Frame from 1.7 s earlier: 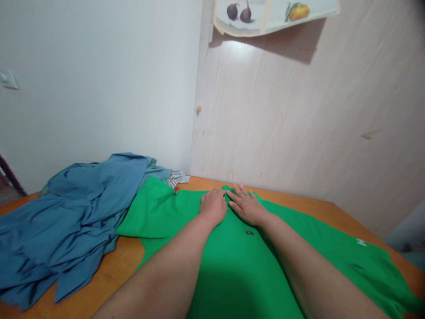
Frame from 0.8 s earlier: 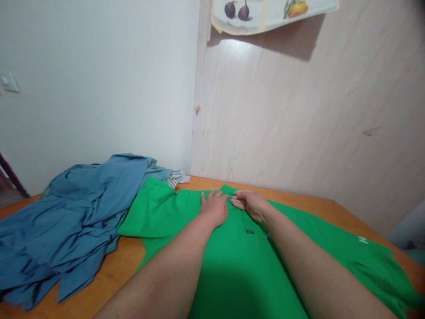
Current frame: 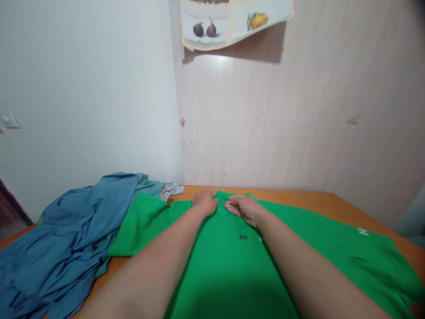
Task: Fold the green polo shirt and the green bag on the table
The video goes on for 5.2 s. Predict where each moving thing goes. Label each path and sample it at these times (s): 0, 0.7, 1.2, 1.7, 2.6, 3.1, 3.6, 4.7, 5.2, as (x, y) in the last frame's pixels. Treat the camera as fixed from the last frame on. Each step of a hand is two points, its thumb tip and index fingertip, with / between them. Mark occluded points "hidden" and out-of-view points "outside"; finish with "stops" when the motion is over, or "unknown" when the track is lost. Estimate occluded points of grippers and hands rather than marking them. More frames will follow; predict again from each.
left hand: (217, 201)/(213, 197) (220, 195)/(217, 197) (219, 194)/(216, 194) (220, 196)/(221, 197) (220, 201)/(222, 199) (223, 203)/(221, 204) (227, 202)/(224, 199) (235, 207)/(227, 197) (234, 215)/(231, 198)
right hand: (230, 204)/(229, 198) (230, 206)/(229, 198) (230, 207)/(229, 198) (231, 207)/(229, 198) (231, 209)/(229, 199) (229, 207)/(228, 198) (257, 186)/(253, 189) (242, 199)/(245, 193) (245, 216)/(240, 214)

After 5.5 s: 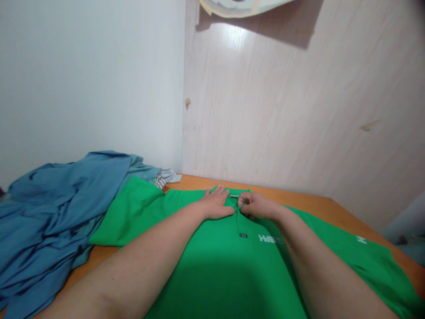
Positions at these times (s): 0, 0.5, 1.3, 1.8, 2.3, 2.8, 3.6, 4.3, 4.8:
left hand: (234, 211)/(230, 193) (236, 212)/(230, 193) (232, 210)/(230, 194) (229, 210)/(229, 204) (229, 206)/(228, 206) (230, 204)/(229, 207) (242, 222)/(236, 201) (239, 214)/(234, 202) (239, 217)/(232, 208)

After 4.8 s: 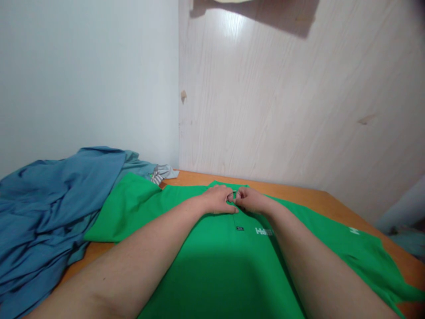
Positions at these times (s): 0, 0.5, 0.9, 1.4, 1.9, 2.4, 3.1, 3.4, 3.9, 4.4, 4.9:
left hand: (236, 212)/(230, 203) (231, 206)/(232, 203) (229, 206)/(235, 205) (231, 206)/(236, 205) (230, 207)/(236, 205) (230, 205)/(236, 205) (230, 202)/(236, 204) stops
right hand: (238, 204)/(240, 203) (237, 203)/(239, 201) (239, 204)/(243, 202) (240, 210)/(246, 206) (241, 220)/(250, 214) (238, 222)/(250, 215) (234, 214)/(247, 212) (233, 211)/(246, 210) (234, 209)/(245, 210) (234, 206)/(245, 209) (236, 205)/(244, 211)

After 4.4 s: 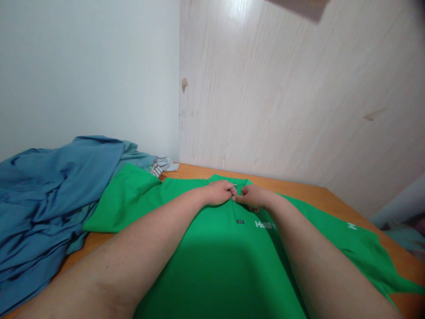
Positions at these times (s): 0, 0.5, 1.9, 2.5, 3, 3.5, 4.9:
right hand: (234, 200)/(244, 203) (235, 199)/(243, 204) (235, 209)/(245, 204) (238, 215)/(244, 204) (239, 220)/(243, 204) (247, 186)/(247, 187) (239, 194)/(241, 192)

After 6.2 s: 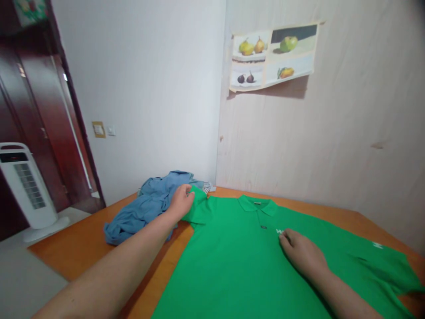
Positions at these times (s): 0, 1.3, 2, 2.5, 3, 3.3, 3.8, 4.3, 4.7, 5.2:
green polo shirt: (259, 259) (259, 262) (265, 264) (266, 270) (266, 268) (265, 268) (267, 271) (268, 269) (267, 267) (266, 265)
left hand: (194, 194)/(194, 189) (210, 187)/(208, 192) (249, 232)/(242, 229) (206, 227)/(209, 224) (197, 229)/(201, 227) (196, 231)/(202, 230) (210, 239)/(218, 236) (224, 221)/(218, 232) (228, 243)/(225, 224) (241, 231)/(239, 219)

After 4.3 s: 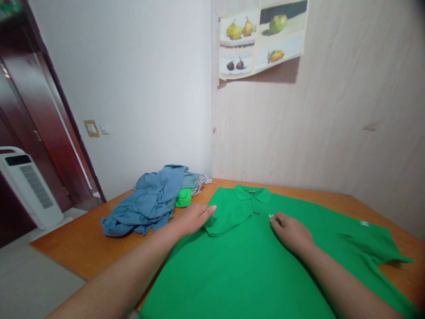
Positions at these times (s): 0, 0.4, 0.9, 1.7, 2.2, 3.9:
left hand: (217, 210)/(212, 220) (222, 230)/(220, 213) (235, 219)/(233, 208) (253, 219)/(248, 207) (231, 199)/(228, 198) (212, 185)/(213, 185)

